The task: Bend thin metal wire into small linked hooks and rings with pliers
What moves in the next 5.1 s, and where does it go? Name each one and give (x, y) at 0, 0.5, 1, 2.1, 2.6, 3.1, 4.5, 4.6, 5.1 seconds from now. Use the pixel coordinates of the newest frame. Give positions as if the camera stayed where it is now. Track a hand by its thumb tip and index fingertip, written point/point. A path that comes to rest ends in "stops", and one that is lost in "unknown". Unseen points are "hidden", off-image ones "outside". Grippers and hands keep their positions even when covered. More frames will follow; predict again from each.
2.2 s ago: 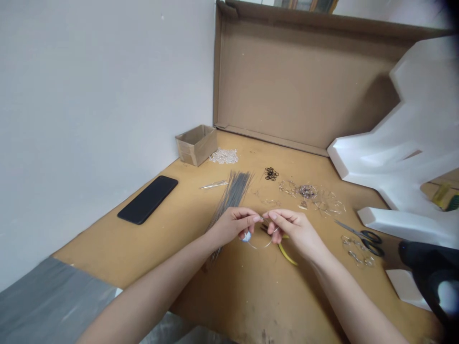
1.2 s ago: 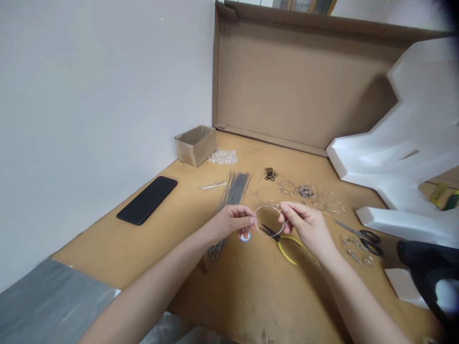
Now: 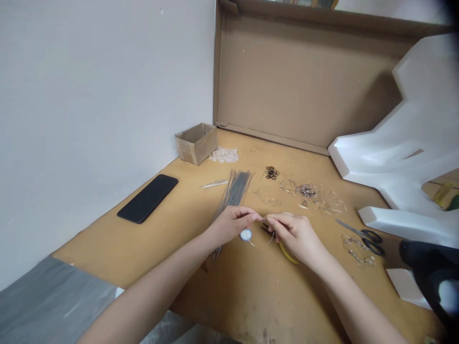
thin wire hoop with white tag: (260, 234) (260, 236) (261, 239) (260, 239) (260, 238) (259, 239) (257, 243) stops
left hand: (260, 217)/(260, 221) (259, 219)/(257, 223) (260, 222)/(259, 226) (260, 221)/(259, 225) (262, 220)/(262, 224) (263, 221)/(261, 226) (268, 232)/(263, 233) (270, 234)/(264, 236) (268, 230)/(267, 237)
right hand: (271, 220)/(264, 228) (269, 221)/(263, 227) (270, 216)/(265, 225) (269, 217)/(265, 226) (269, 218)/(263, 223) (267, 218)/(260, 219) (263, 223)/(256, 227) (262, 224)/(255, 229) (265, 224)/(262, 218)

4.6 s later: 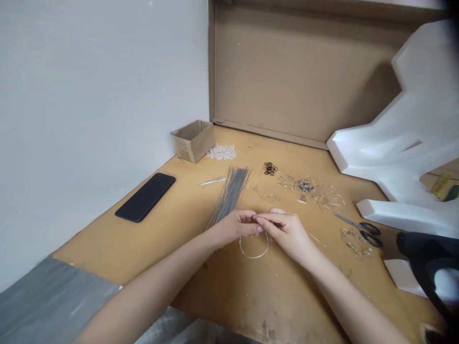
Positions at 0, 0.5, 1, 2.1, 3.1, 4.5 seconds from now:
thin wire hoop with white tag: (254, 240) (251, 239) (250, 241) (255, 234) (249, 228) (263, 236)
yellow-handled pliers: (280, 241) (280, 241) (280, 241) (280, 241) (278, 238) (283, 229)
left hand: (267, 229)/(262, 231) (265, 225)/(264, 232) (265, 228)/(265, 235) (263, 224)/(264, 226) (260, 215)/(255, 217) (269, 225)/(265, 229)
right hand: (259, 220)/(253, 224) (262, 219)/(259, 213) (264, 220)/(261, 213) (264, 220)/(260, 215) (272, 227)/(267, 213) (271, 242)/(277, 230)

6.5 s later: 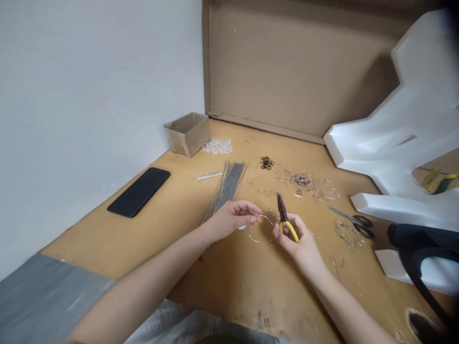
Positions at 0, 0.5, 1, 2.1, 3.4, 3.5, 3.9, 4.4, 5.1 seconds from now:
thin wire hoop with white tag: (261, 228) (253, 225) (250, 216) (252, 219) (253, 220) (253, 220) (254, 223) (256, 225) (264, 238)
yellow-handled pliers: (285, 220) (286, 218) (277, 227) (277, 228) (279, 229) (278, 228) (296, 220) (294, 220) (288, 226)
left hand: (260, 220)/(260, 215) (256, 211)/(255, 209) (252, 209)/(255, 204) (252, 211)/(253, 204) (254, 212)/(251, 205) (255, 210)/(250, 204) (255, 208)/(248, 201) (258, 211)/(251, 204) (270, 230)/(269, 226)
right hand: (273, 231)/(280, 222) (280, 225)/(279, 220) (278, 233)/(278, 221) (279, 235)/(279, 224) (280, 234)/(279, 224) (280, 234)/(279, 224) (288, 226)/(287, 220) (286, 225)/(285, 219) (279, 232)/(279, 225)

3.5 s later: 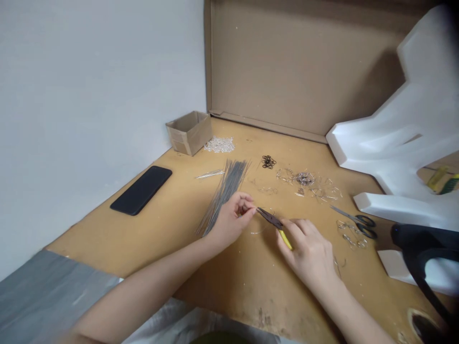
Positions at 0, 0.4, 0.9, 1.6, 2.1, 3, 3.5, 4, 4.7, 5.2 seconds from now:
thin wire hoop with white tag: (255, 219) (255, 222) (257, 224) (266, 237) (264, 243) (248, 224) (246, 217) stops
yellow-handled pliers: (280, 227) (298, 220) (296, 219) (290, 226) (286, 232) (286, 224) (280, 233) (276, 237) stops
left hand: (257, 209)/(252, 203) (257, 207)/(249, 200) (259, 210)/(253, 203) (271, 230)/(271, 225) (273, 241)/(270, 244) (253, 206)/(254, 215) stops
right hand: (281, 233)/(280, 223) (289, 225)/(289, 220) (287, 225)/(287, 218) (280, 231)/(281, 224) (278, 236)/(277, 230) (282, 230)/(280, 224) (277, 239)/(274, 234) (274, 241)/(271, 238) stops

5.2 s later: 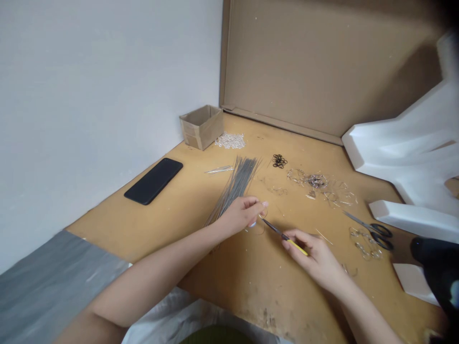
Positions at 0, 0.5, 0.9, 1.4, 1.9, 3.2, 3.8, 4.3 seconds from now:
thin wire hoop with white tag: (257, 219) (258, 219) (258, 219) (257, 219) (258, 220) (262, 225) (251, 226) (255, 214)
yellow-handled pliers: (287, 239) (286, 239) (286, 239) (291, 237) (292, 237) (296, 235) (291, 237) (282, 238)
left hand: (268, 203)/(262, 217) (269, 203)/(263, 217) (268, 202)/(263, 216) (271, 212)/(262, 218) (273, 211)/(263, 217) (270, 213)/(266, 218) (265, 203)/(260, 217) (262, 201)/(255, 214)
right hand: (285, 243)/(281, 242) (285, 244)/(281, 243) (286, 242)/(281, 242) (289, 240)/(284, 239) (289, 240)/(285, 240) (290, 238)/(286, 233) (286, 240)/(284, 236) (280, 243)/(278, 235)

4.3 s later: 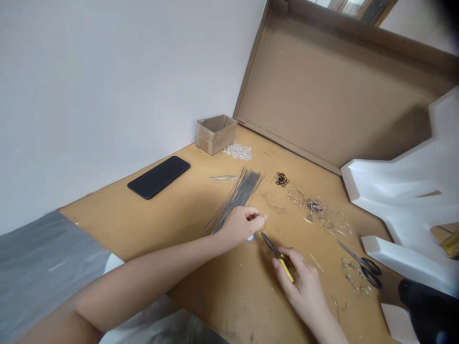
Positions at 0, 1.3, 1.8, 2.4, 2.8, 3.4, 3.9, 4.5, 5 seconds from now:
thin wire hoop with white tag: (257, 228) (258, 226) (257, 227) (260, 227) (267, 242) (275, 248) (276, 250) (278, 255) (279, 263)
yellow-handled pliers: (279, 257) (276, 258) (276, 257) (284, 257) (302, 253) (298, 264) (294, 268) (297, 256) (297, 253)
left hand: (266, 217)/(257, 229) (265, 217)/(253, 228) (265, 216)/(252, 227) (271, 222)/(261, 231) (273, 228)/(268, 237) (278, 237)/(276, 241) (278, 237)/(277, 241) (278, 241)/(276, 248) (279, 250)/(276, 251)
right hand: (277, 263)/(276, 253) (273, 263)/(270, 264) (273, 263)/(271, 264) (280, 261)/(278, 259) (288, 256)/(288, 250) (286, 263)/(284, 260) (285, 266)/(283, 262) (288, 257)/(287, 257) (288, 255)/(287, 257)

